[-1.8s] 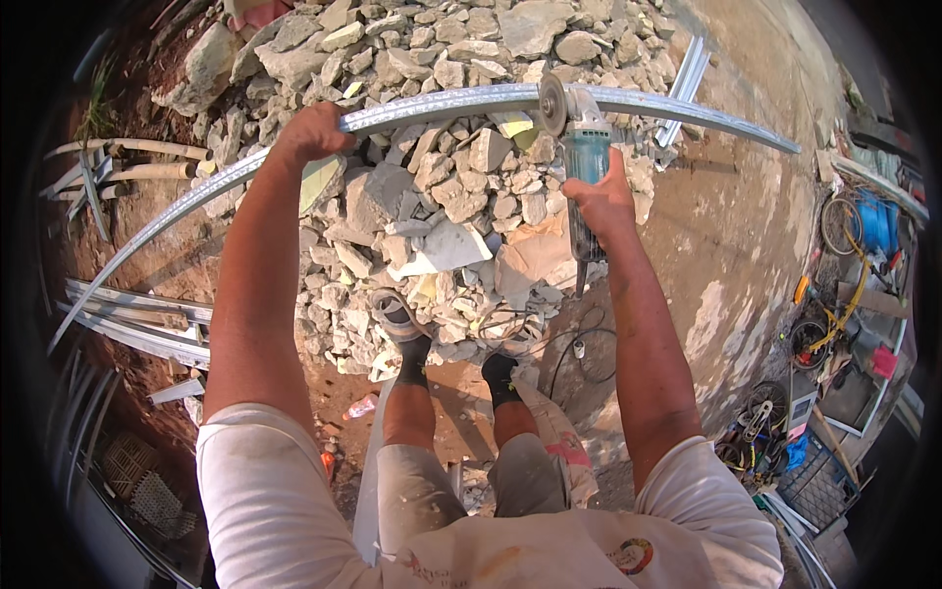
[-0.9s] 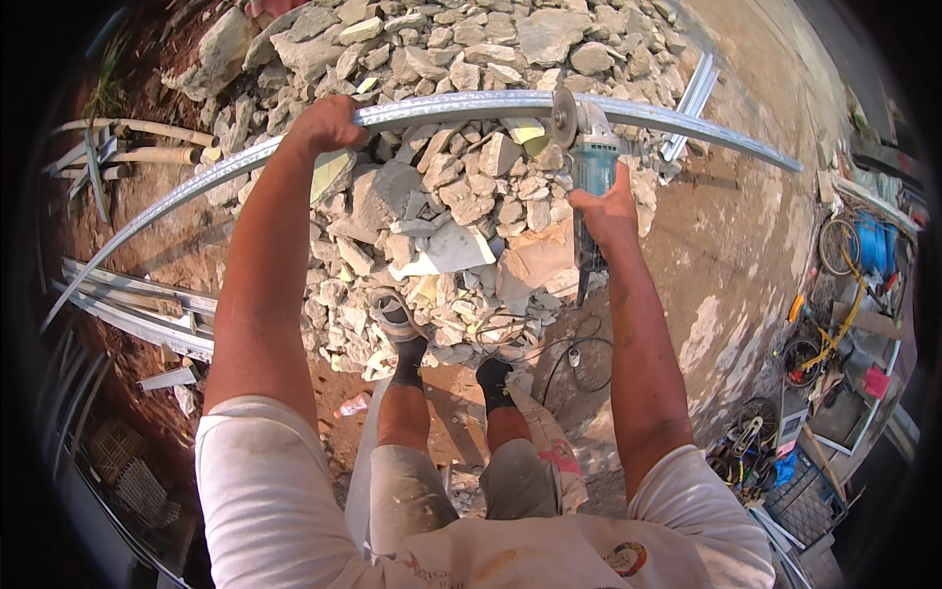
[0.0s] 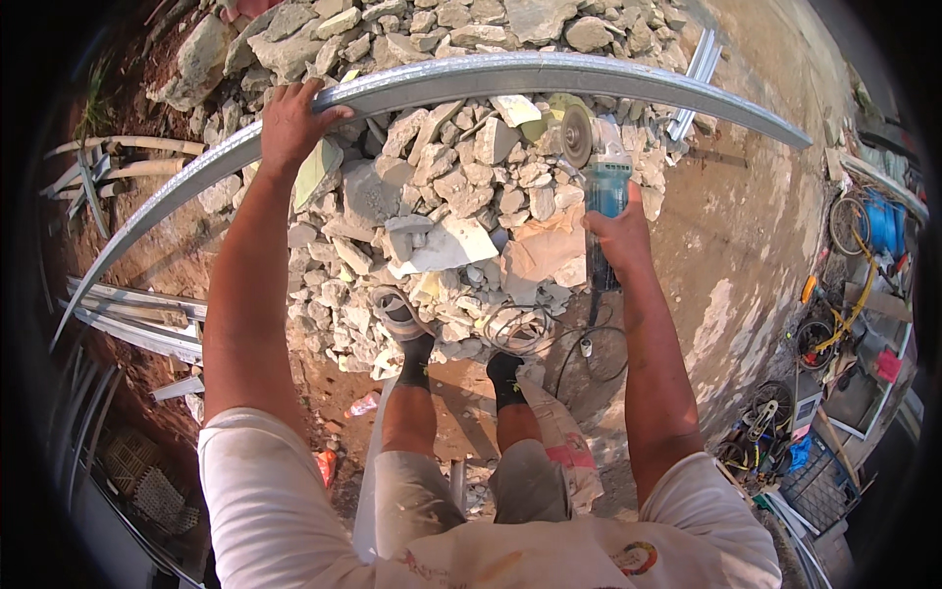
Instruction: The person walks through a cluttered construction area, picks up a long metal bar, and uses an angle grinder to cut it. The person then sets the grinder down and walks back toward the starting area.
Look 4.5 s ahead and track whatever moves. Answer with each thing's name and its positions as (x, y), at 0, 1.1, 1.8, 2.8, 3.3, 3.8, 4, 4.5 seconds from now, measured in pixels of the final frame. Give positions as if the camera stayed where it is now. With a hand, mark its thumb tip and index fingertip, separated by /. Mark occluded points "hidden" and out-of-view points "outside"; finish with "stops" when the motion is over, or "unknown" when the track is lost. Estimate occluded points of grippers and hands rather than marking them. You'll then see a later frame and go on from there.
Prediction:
teal angle grinder: (606, 188) (591, 112) (588, 105) (587, 109) (586, 119) (587, 121) (586, 125) (586, 129)
left hand: (348, 114)/(323, 86) (325, 129)/(342, 66) (324, 126)/(344, 66) stops
right hand: (588, 215)/(607, 185) (572, 132)/(605, 105) (571, 130)/(606, 99) (570, 132)/(607, 102) (568, 141)/(595, 115) (569, 146)/(597, 118) (568, 149)/(595, 122) (569, 153)/(592, 126)

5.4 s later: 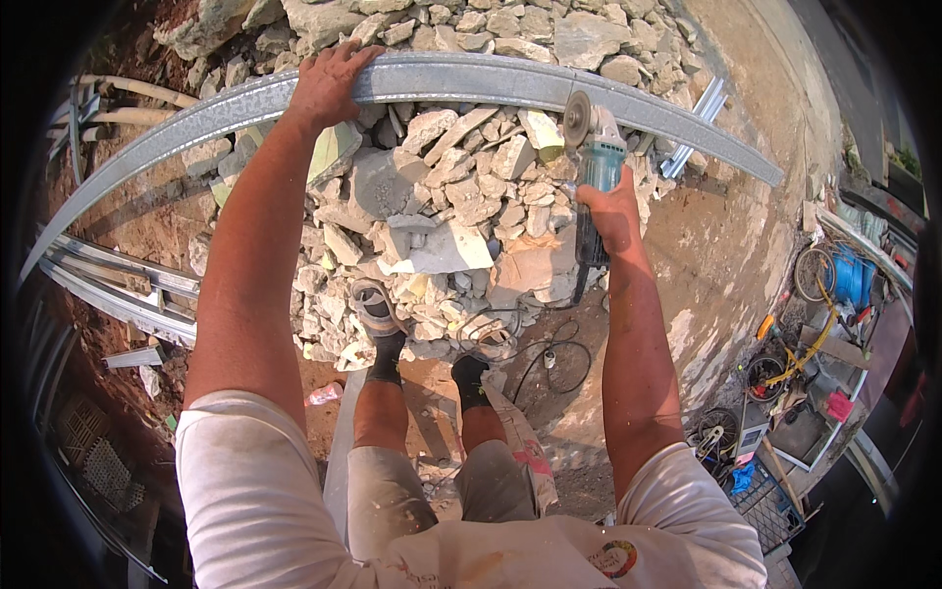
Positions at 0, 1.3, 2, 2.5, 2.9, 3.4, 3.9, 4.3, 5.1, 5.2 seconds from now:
teal angle grinder: (601, 171) (604, 152) (611, 141) (610, 137) (608, 140) (604, 149) (625, 181) (642, 273) (598, 341) (606, 348)
long galvanized metal bar: hidden (368, 79) (370, 79) (368, 80) (367, 79) (365, 79) (276, 95) (269, 90) (328, 93) (328, 93)
right hand: (582, 190)/(602, 166) (586, 174)/(611, 153) (592, 163)/(621, 140) (590, 160)/(618, 137) (590, 165)/(621, 140) (586, 171)/(612, 149) (607, 198)/(625, 177) (628, 287)/(642, 261) (586, 349)/(594, 327) (591, 356)/(598, 335)

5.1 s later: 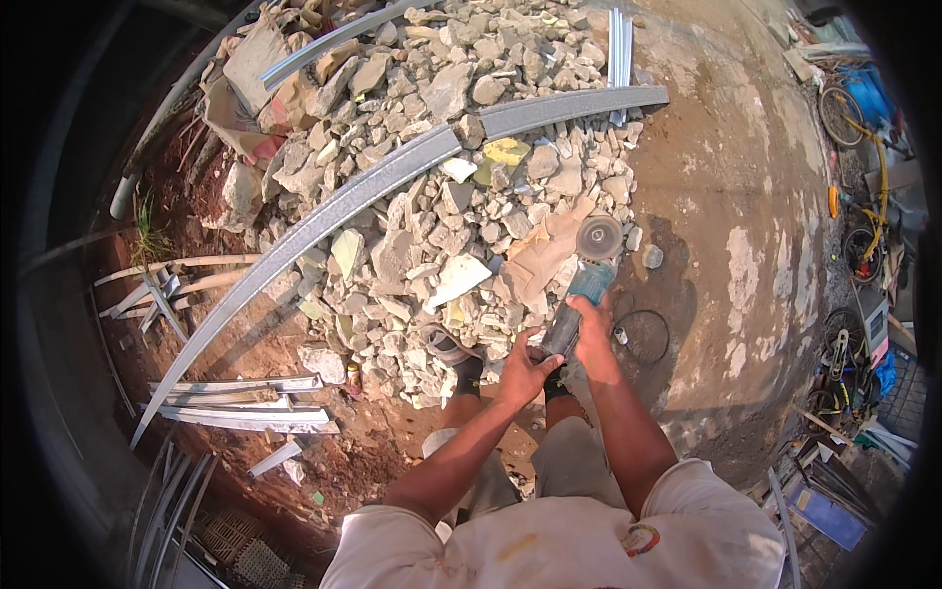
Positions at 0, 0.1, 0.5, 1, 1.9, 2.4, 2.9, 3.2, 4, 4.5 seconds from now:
teal angle grinder: (584, 290) (594, 293) (633, 317) (675, 339) (779, 509) (754, 543) (762, 510) (769, 501) (818, 501) (863, 480)
black extension cord with white socket: (620, 336) (620, 336) (620, 336) (620, 336) (620, 336) (620, 336) hidden hidden (700, 355) (720, 333)
left hand: (559, 358)/(537, 332) (563, 361)/(541, 335) (593, 380)/(578, 349) (602, 426)/(606, 371) (769, 125)/(739, 109) (872, 282)/(874, 275) (806, 437)/(803, 435) (778, 495)/(771, 487) (826, 489)/(814, 493) (859, 473)/(850, 477)
right hand: (572, 300)/(584, 282) (578, 304)/(590, 286) (615, 324)/(629, 308) (671, 346)/(670, 331) (782, 513)/(782, 494) (759, 543)/(761, 526) (769, 511)/(764, 503) (776, 502)/(771, 497) (771, 423)/(768, 427) (748, 417)/(740, 413)

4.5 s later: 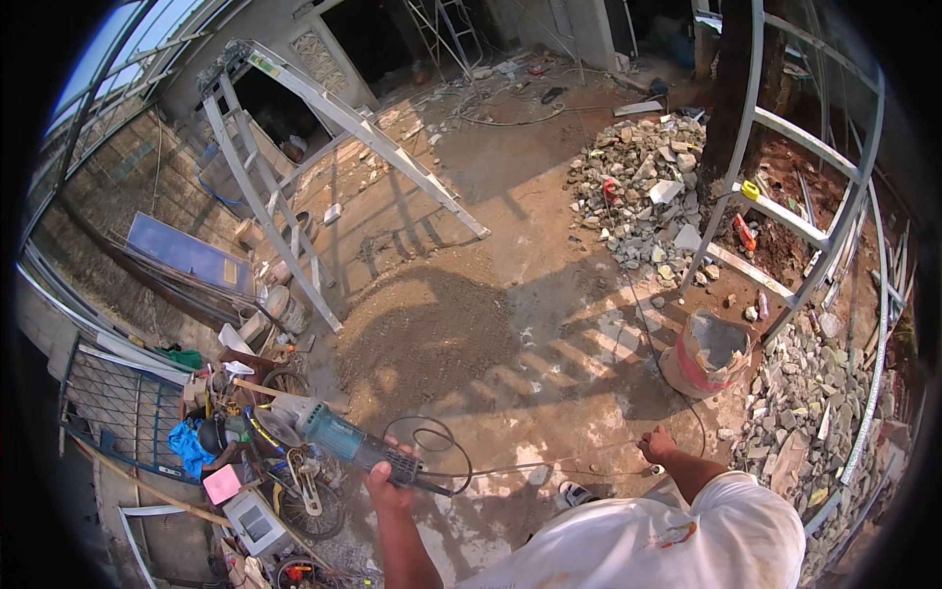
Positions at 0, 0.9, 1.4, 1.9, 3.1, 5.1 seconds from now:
teal angle grinder: (339, 437) (481, 229) hidden hidden (411, 98) (491, 62)
black extension cord with white socket: (539, 474) (550, 355) (552, 380) (572, 349) (614, 236) (568, 108)
left hand: (392, 462)/(389, 436) (517, 256)/(518, 241) unknown
right hand: (636, 445)/(641, 444) (590, 318)/(584, 297) (599, 391)/(592, 378) (655, 360)/(660, 359) (640, 180)/(644, 186) (580, 80)/(582, 82)

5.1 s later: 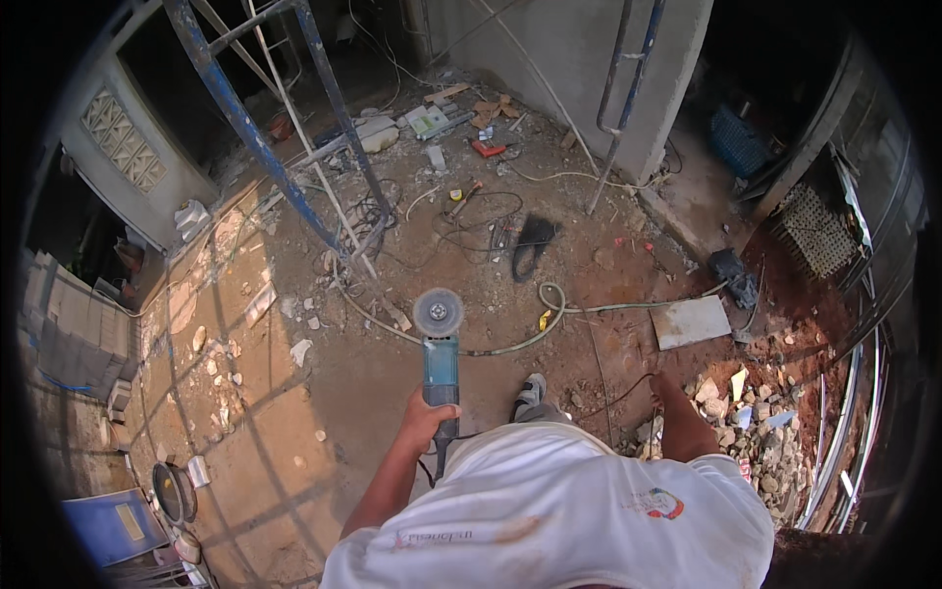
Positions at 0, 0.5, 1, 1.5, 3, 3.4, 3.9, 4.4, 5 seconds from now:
teal angle grinder: (440, 368) (460, 247) (458, 204) (444, 211) (442, 262) (448, 266) (452, 258) stops
black extension cord with white socket: (611, 403) (443, 34) (534, 205) (511, 183) (474, 254) (474, 254) (475, 253) (480, 253) (485, 255)
left hand: (473, 409)/(466, 389) (482, 274)/(476, 264) (465, 212)/(464, 215) (456, 212)/(455, 220) (457, 263)/(445, 268) (465, 267)/(449, 274) (466, 264)/(448, 265) (486, 257)/(481, 262) (493, 253)/(492, 261)
right hand: (675, 383)/(674, 382) outside (556, 157)/(557, 156) (529, 166)/(528, 166) (508, 258)/(511, 258) (504, 267)/(508, 268) (477, 255)/(486, 253) (475, 253)/(486, 259) (486, 254)/(494, 261)

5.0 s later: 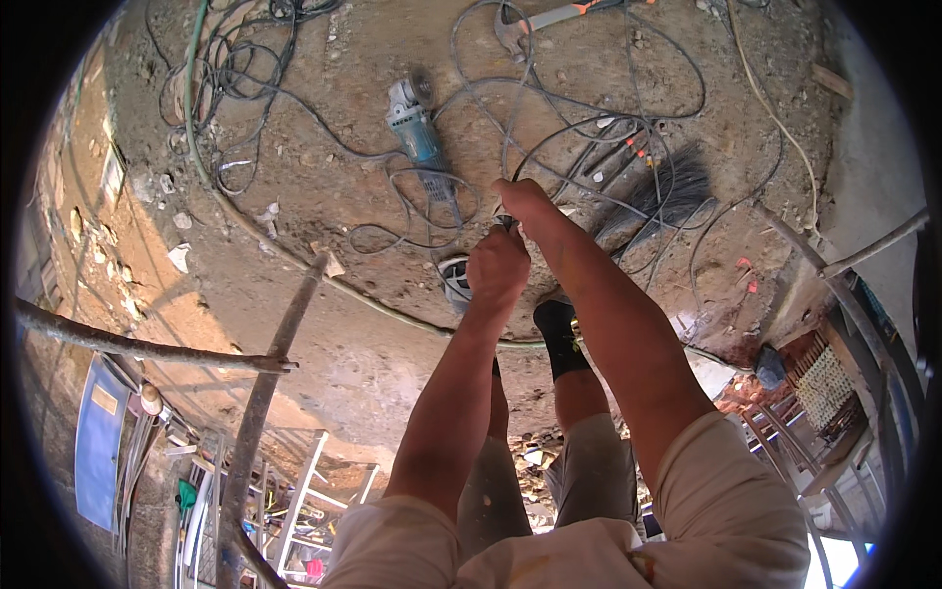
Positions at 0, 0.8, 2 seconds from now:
teal angle grinder: (418, 137) (419, 135) (677, 402)
black extension cord with white socket: (505, 203) (522, 144) (522, 144)
left hand: (528, 238)/(516, 249) (448, 162)/(392, 172) (619, 469)/(625, 425)
right hand: (510, 174)/(518, 191) (534, 304)/(546, 290) (685, 410)/(667, 371)

